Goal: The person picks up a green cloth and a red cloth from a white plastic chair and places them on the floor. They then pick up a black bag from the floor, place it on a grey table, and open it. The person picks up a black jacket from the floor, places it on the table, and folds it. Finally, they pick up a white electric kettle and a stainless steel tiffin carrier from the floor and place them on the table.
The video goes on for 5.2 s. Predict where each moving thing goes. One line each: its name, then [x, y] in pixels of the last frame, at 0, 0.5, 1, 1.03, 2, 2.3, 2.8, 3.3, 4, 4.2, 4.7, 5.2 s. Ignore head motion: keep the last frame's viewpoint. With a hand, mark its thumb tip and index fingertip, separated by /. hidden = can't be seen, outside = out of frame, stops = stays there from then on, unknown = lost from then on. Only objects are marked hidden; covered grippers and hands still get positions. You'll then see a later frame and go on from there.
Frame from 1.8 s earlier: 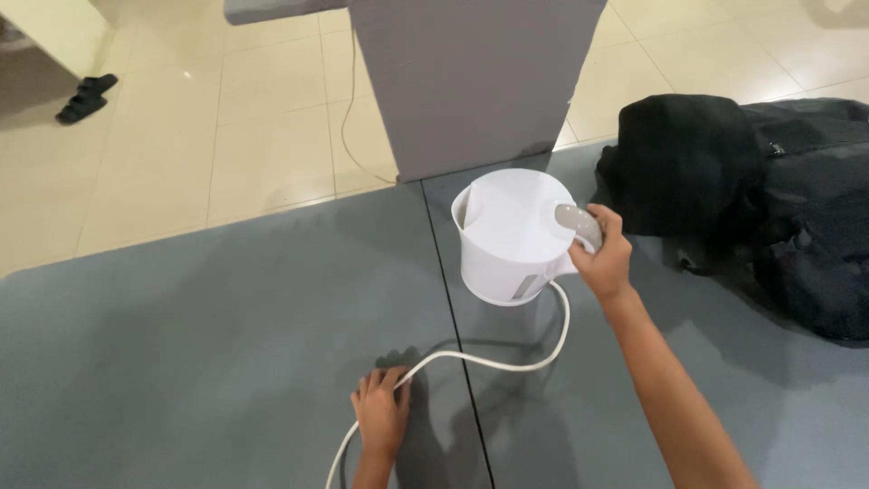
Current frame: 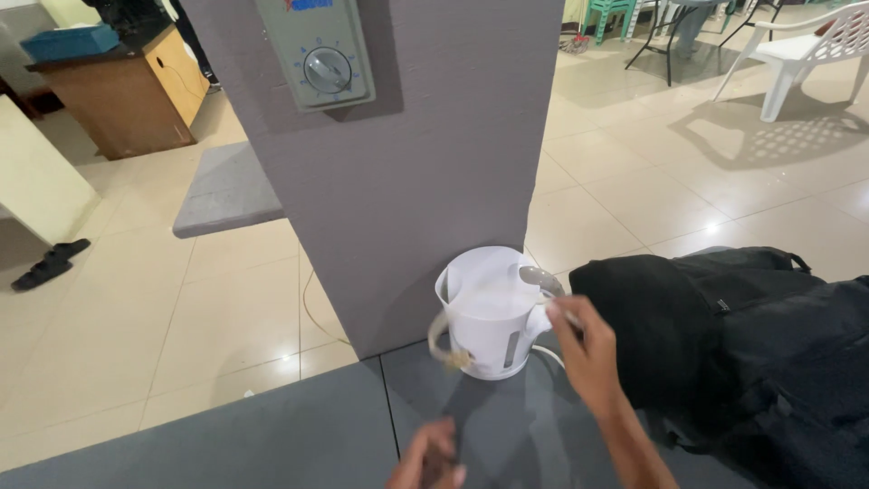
white electric kettle with cord: [489, 315] [477, 298] outside stops
right hand: [545, 314]/[545, 308] [515, 243]/[512, 229] [438, 478]/[455, 423] outside/[449, 442] outside unknown

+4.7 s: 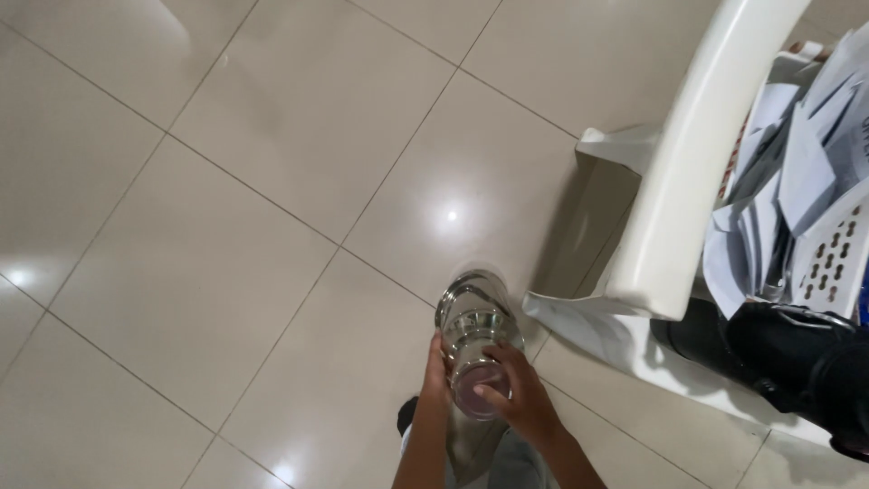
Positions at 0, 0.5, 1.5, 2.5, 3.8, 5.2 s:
stainless steel flask with carrying handle: [479, 342] [487, 332] [501, 396] outside hidden hidden
left hand: [437, 331]/[457, 342] [448, 337]/[442, 333] [545, 478]/[532, 468] outside unknown
right hand: [481, 390]/[492, 348] [498, 369]/[515, 321] [550, 443]/[564, 409] outside unknown

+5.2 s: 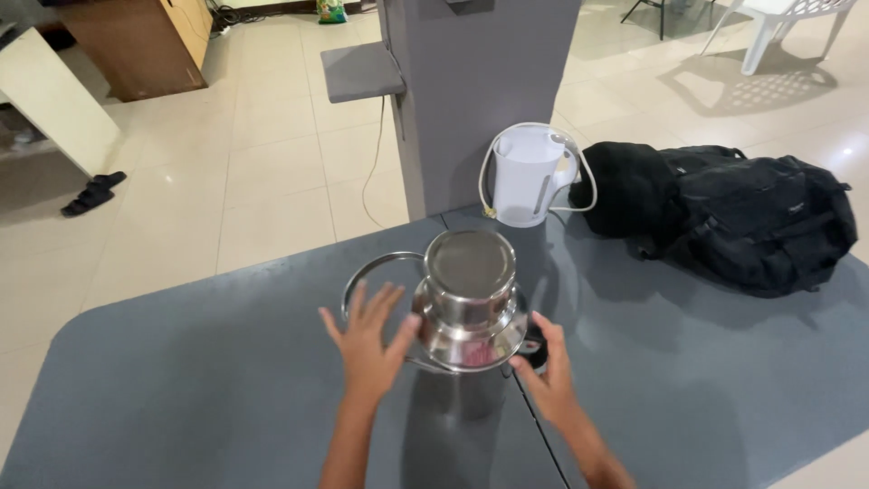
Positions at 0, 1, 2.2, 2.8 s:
stainless steel flask with carrying handle: [468, 315] [472, 179] [458, 161] [458, 161]
left hand: [414, 316]/[394, 287] [486, 209]/[425, 178] [475, 283]/[435, 251] [534, 430]/[474, 385]
right hand: [508, 361]/[532, 316] [518, 173]/[520, 156] [476, 284]/[487, 244] [524, 443]/[513, 379]

